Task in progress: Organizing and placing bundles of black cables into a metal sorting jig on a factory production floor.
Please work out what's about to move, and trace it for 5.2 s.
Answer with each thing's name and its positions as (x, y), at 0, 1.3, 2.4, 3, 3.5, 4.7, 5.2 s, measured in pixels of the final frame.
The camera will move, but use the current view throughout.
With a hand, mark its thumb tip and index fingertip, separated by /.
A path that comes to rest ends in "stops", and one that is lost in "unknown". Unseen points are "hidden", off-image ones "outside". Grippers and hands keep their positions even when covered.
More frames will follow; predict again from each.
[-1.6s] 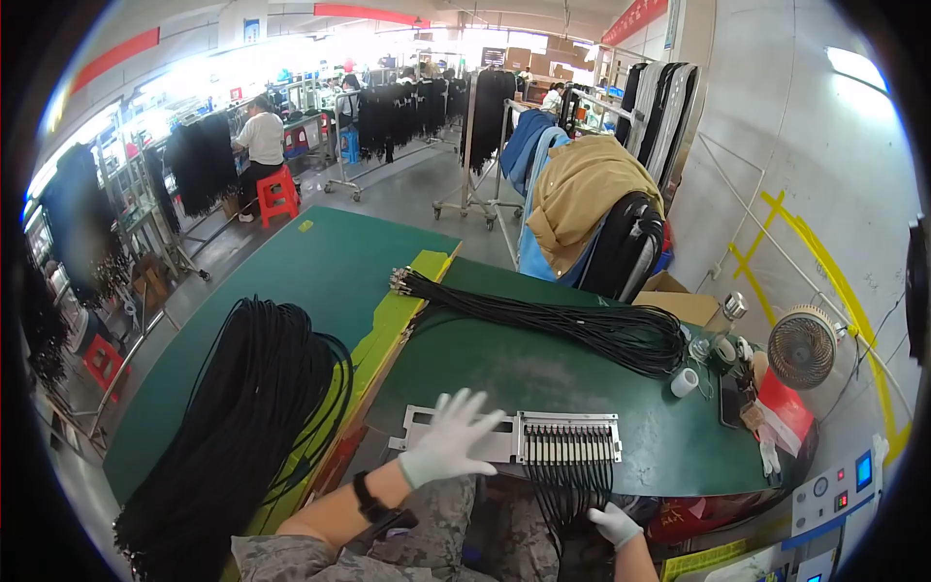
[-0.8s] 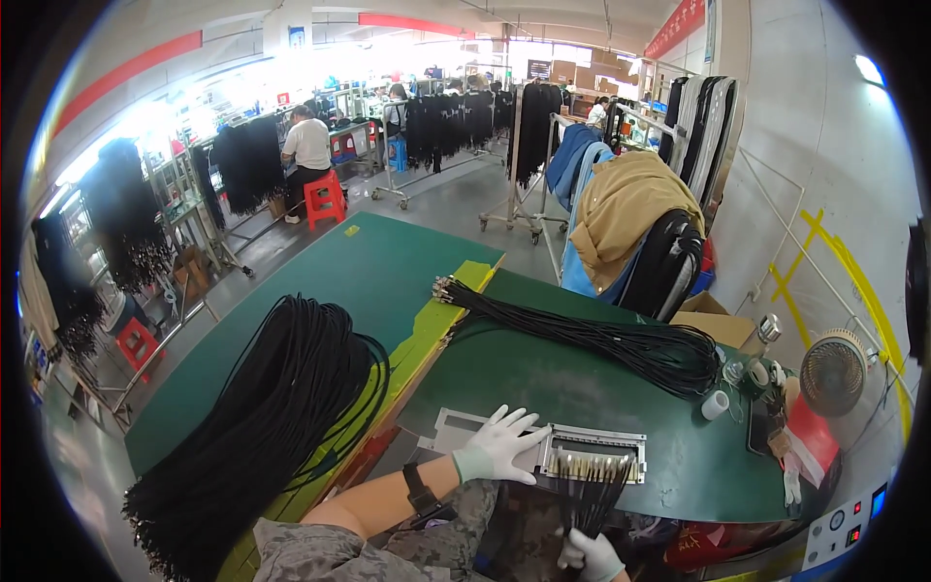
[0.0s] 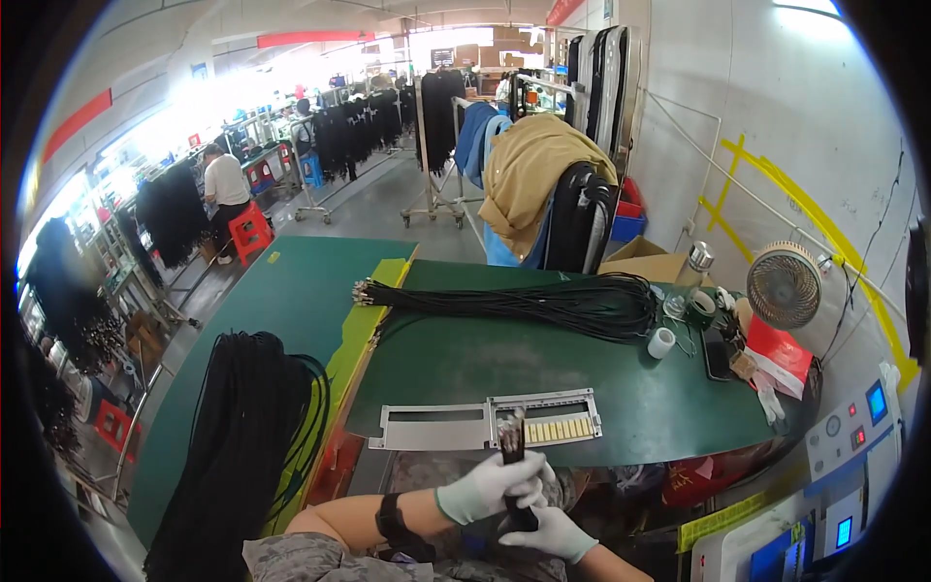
bundle of black cables: hidden hidden hidden hidden hidden (228, 371) (213, 392)
left hand: (537, 464)/(559, 477) (292, 481)/(310, 469) (392, 461)/(390, 448) (242, 351)/(238, 355) (226, 366)/(232, 363) (247, 368)/(240, 361) (202, 365)/(213, 363)
right hand: (506, 533)/(506, 514) (617, 404)/(629, 382) (543, 429)/(546, 395) (550, 416)/(549, 394) (554, 411)/(552, 393) (556, 408)/(554, 393) (561, 395)/(557, 381)

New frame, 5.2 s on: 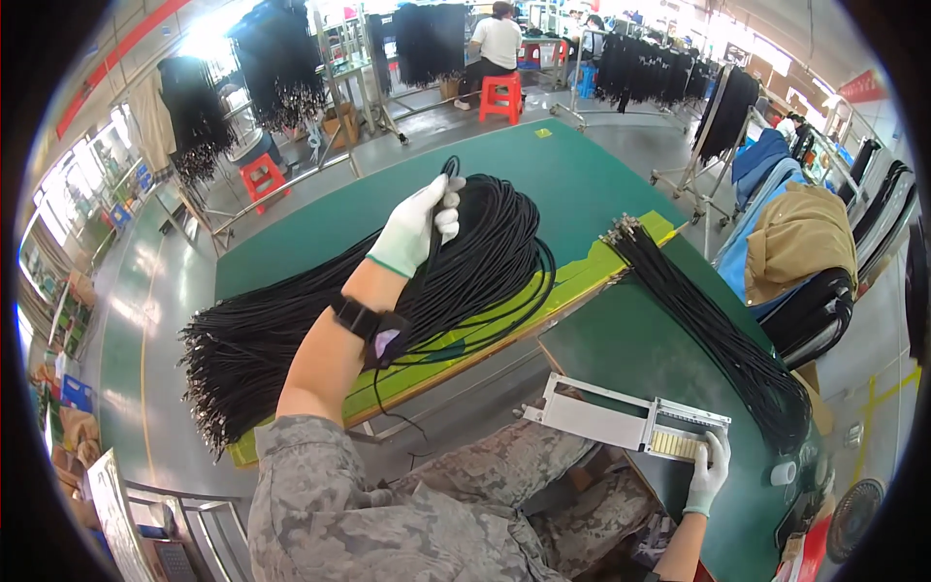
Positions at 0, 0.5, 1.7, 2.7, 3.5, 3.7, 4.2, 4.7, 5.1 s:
metal sorting jig with hinged lid: (647, 425) (643, 444) (643, 444) (643, 444) (647, 431) (638, 427) stops
bundle of black cables: (436, 218) (468, 348) (453, 328) (725, 529) (716, 508) (717, 500) (721, 504) (720, 488) (720, 488)
left hand: (445, 186)/(456, 192) (531, 408)/(524, 382) (238, 196)/(238, 181) (681, 453)/(693, 442) (591, 407)/(609, 380) (579, 432)/(600, 392) (614, 394)/(628, 360) (628, 390)/(636, 379) (626, 402)/(626, 400)
right hand: (700, 448)/(707, 434) (547, 351)/(524, 354) (702, 359)/(683, 363) (694, 472)/(737, 446) (695, 450)/(703, 442) (690, 450)/(698, 442) (678, 446)/(690, 431) (670, 438)/(677, 437) (663, 443)/(672, 438)

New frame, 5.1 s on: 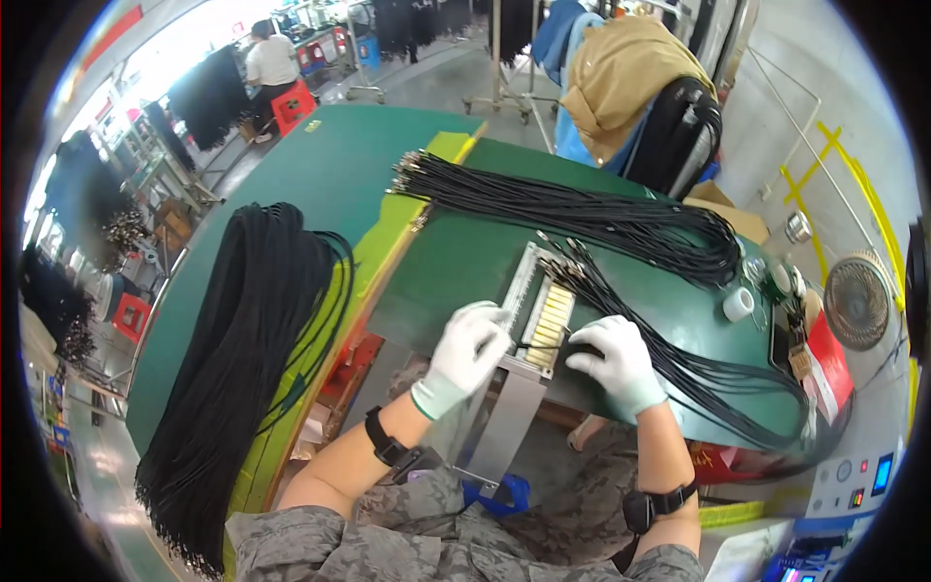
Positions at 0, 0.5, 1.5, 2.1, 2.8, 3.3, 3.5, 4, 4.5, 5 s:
left hand: (497, 337)/(498, 335) (521, 366)/(517, 364) (499, 341)/(494, 346) (484, 321)/(486, 314) (531, 375)/(538, 353) (531, 354)/(524, 341) (521, 347)/(514, 344) (488, 314)/(490, 312) (488, 313)/(491, 312) (519, 341)/(524, 327)
right hand: (568, 356)/(576, 344) (532, 377)/(539, 368) (557, 366)/(558, 360) (577, 360)/(581, 357) (566, 357)/(573, 354) (543, 353)/(549, 344) (542, 360)/(547, 352) (581, 345)/(586, 346) (577, 345)/(581, 348) (565, 354)/(575, 355)

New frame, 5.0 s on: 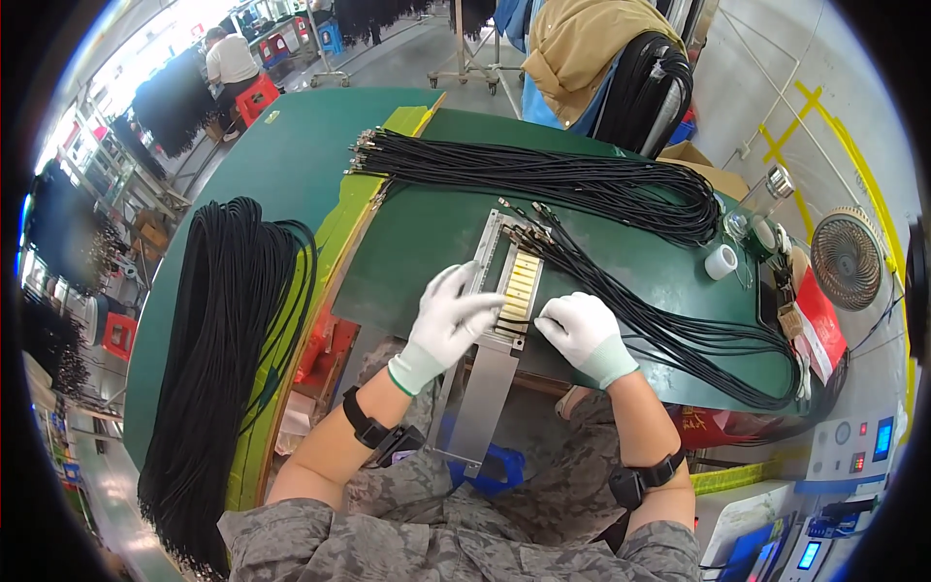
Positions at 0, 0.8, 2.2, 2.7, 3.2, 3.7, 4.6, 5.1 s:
left hand: (488, 314)/(493, 299) (484, 296)/(476, 292) (490, 308)/(492, 292) (507, 326)/(513, 305) (500, 310)/(490, 305) (461, 277)/(458, 276) (508, 323)/(513, 302) (497, 296)/(490, 285)
right hand: (538, 324)/(549, 325) (556, 304)/(560, 296) (537, 320)/(543, 316) (571, 267)/(577, 262) (512, 321)/(517, 312) (549, 304)/(552, 299) (555, 295)/(559, 291) (563, 286)/(568, 280)

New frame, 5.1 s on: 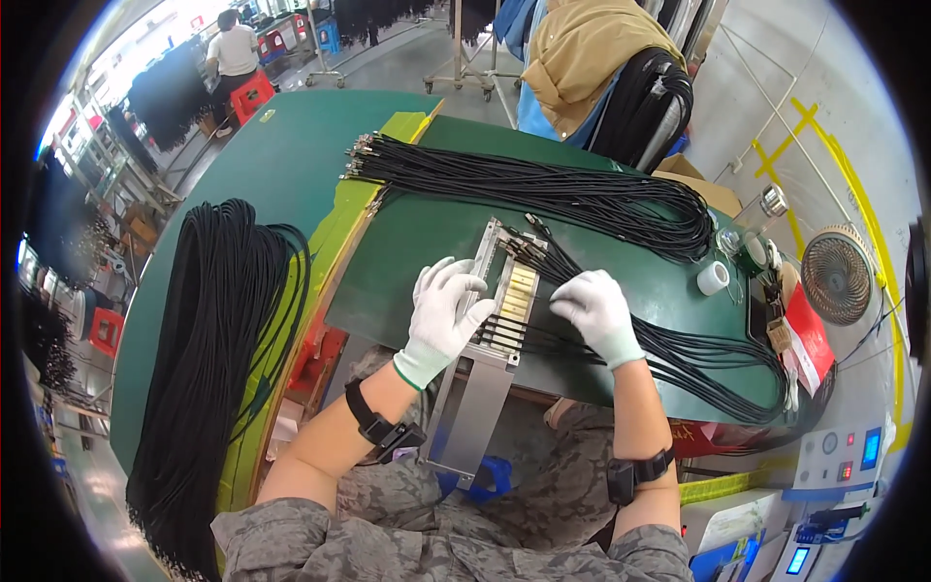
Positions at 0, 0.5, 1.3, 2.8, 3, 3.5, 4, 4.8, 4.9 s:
left hand: (492, 310)/(485, 299) (476, 303)/(468, 303) (477, 300)/(477, 290) (486, 300)/(477, 303) (466, 285)/(461, 288) (461, 281)/(461, 277) (503, 323)/(509, 304) (480, 292)/(474, 291) (481, 293)/(475, 292)
right hand: (557, 301)/(562, 295) (523, 325)/(526, 318) (536, 316)/(537, 312) (511, 311)/(519, 305) (544, 303)/(550, 299) stops

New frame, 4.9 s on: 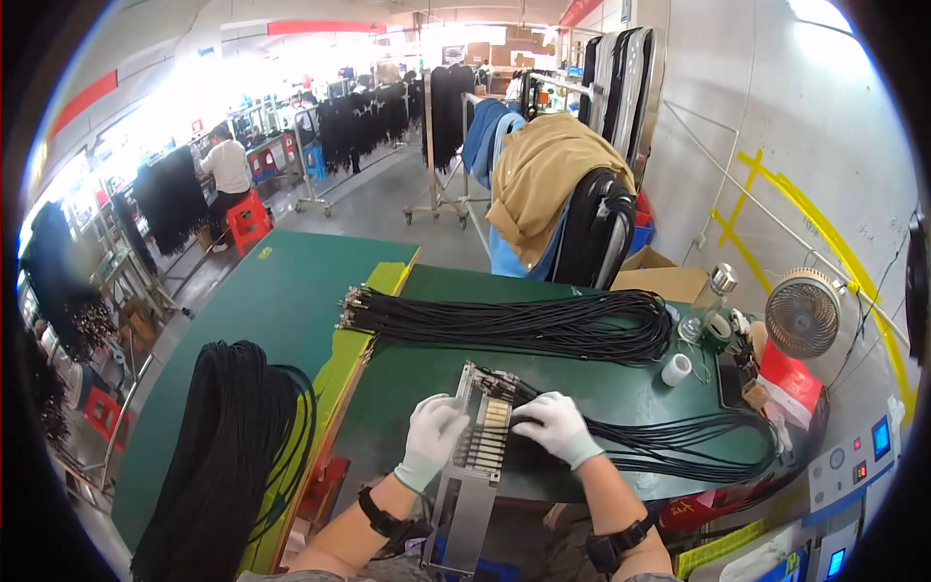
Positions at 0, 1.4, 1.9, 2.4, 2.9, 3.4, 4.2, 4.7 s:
left hand: (463, 420)/(458, 419) (449, 412)/(452, 404) (489, 440)/(493, 425) (465, 406)/(460, 403) (478, 415)/(472, 414) (463, 410)/(460, 413) (451, 403)/(453, 399) (470, 414)/(469, 405)
right hand: (516, 424)/(519, 418) (521, 419)/(522, 417) (529, 401)/(536, 396) (534, 404)/(538, 401) (485, 431)/(490, 424) (505, 425)/(508, 419) (513, 417)/(516, 414) (506, 417)/(510, 415)

